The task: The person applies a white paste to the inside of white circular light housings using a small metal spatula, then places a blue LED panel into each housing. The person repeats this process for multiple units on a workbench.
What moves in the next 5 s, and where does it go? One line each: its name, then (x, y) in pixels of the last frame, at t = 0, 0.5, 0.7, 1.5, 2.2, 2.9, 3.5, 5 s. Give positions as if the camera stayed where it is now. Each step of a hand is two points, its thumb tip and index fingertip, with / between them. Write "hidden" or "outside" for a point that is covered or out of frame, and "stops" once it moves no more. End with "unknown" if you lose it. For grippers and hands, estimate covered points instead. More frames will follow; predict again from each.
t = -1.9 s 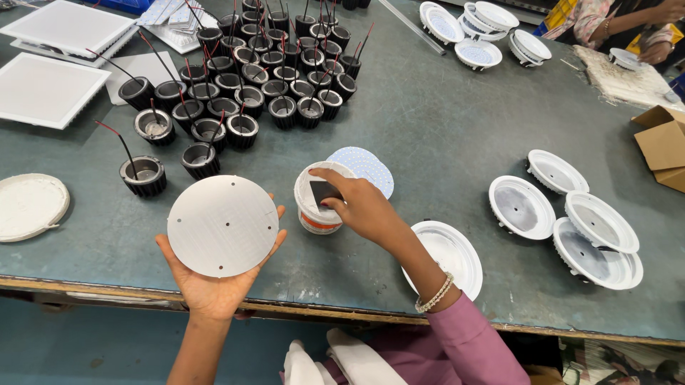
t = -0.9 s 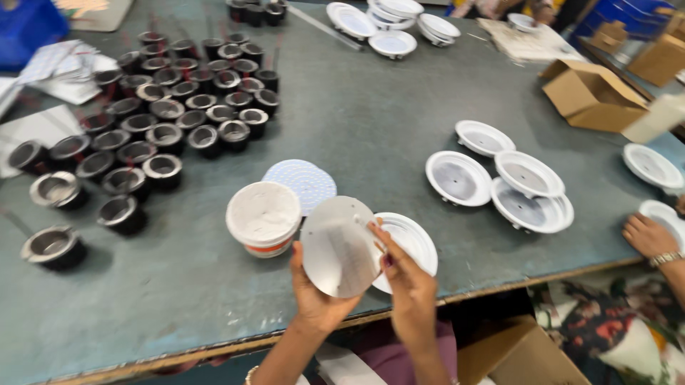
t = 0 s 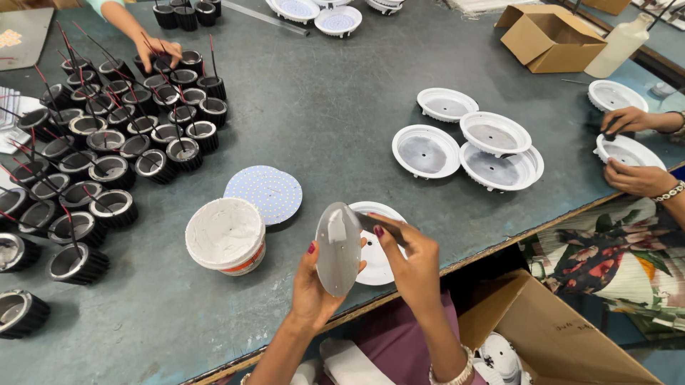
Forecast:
round LED panel with aluminium back: (337, 249) (355, 255) (357, 254) (372, 241) (369, 242) (367, 244) (364, 237) (344, 230)
small metal spatula: (379, 226) (379, 254) (400, 242) (399, 250) (381, 284) (378, 294) (391, 256) (372, 269)
left hand: (311, 244)/(345, 226) (337, 248)/(363, 241) (334, 251)/(362, 237) (365, 260)/(369, 220) (341, 230)/(379, 228) (337, 221)/(378, 221) (352, 241)/(353, 207) (314, 225)/(349, 207)
right hand: (379, 234)/(372, 218) (372, 254)/(363, 236) (393, 239)/(388, 228) (388, 247)/(387, 231) (370, 274)/(369, 255) (386, 292)/(371, 273) (387, 258)/(382, 238) (375, 274)/(367, 256)

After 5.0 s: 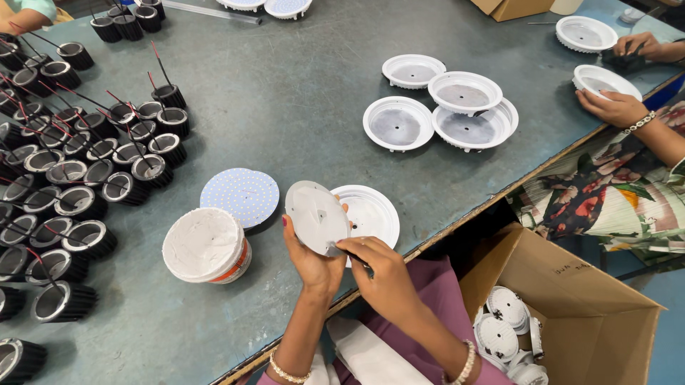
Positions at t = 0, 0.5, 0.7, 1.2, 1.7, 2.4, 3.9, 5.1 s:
round LED panel with aluminium back: (317, 218) (333, 215) (336, 217) (338, 217) (340, 222) (338, 223) (340, 219) (395, 9)
small metal spatula: (349, 252) (360, 224) (362, 219) (349, 232) (362, 213) (350, 231) (434, 178) (425, 186)
white circular light housing: (356, 224) (356, 224) (356, 224) (356, 224) (356, 224) (356, 224) (346, 216) (395, 11)
left hand: (283, 219)/(318, 193) (314, 223)/(325, 192) (326, 227)/(323, 191) (309, 219)/(343, 202) (298, 216)/(339, 198) (288, 215)/(331, 196) (325, 232)/(319, 230) (393, 56)/(378, 56)
right hand: (354, 257)/(342, 241) (351, 229)/(352, 221) (355, 220)/(350, 207) (350, 238)/(334, 222) (367, 217)/(351, 199) (349, 235)/(334, 221) (432, 180)/(431, 173) (424, 188)/(421, 180)

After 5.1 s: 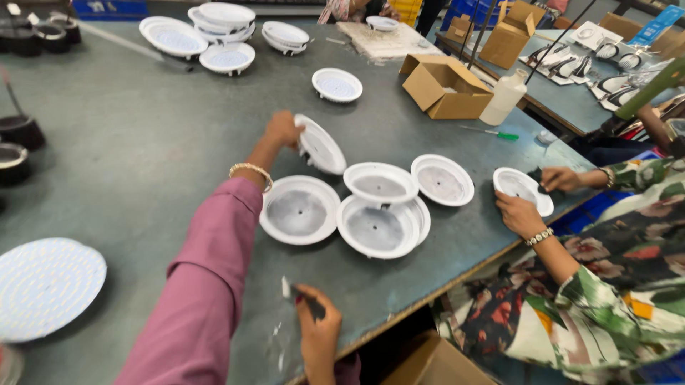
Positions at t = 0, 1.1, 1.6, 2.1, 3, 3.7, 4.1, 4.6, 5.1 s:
small metal spatula: (303, 298) (216, 322) outside outside outside (70, 334) (162, 352) (161, 361) (134, 370)
white paste tub with orange label: (6, 364) (6, 364) outside outside outside outside stops
white circular light housing: (319, 144) (170, 357) (170, 357) (170, 357) (170, 357) (170, 357) (171, 355) (174, 360) (149, 376)
left hand: (307, 126)/(292, 123) outside outside outside outside outside (75, 361)/(86, 330) (108, 346)/(143, 334) (67, 369)/(115, 319)
right hand: (300, 300)/(299, 288) (221, 334)/(231, 314) outside outside outside (79, 349)/(89, 316) (167, 366)/(179, 346) (165, 379)/(177, 347) outside/(127, 366)

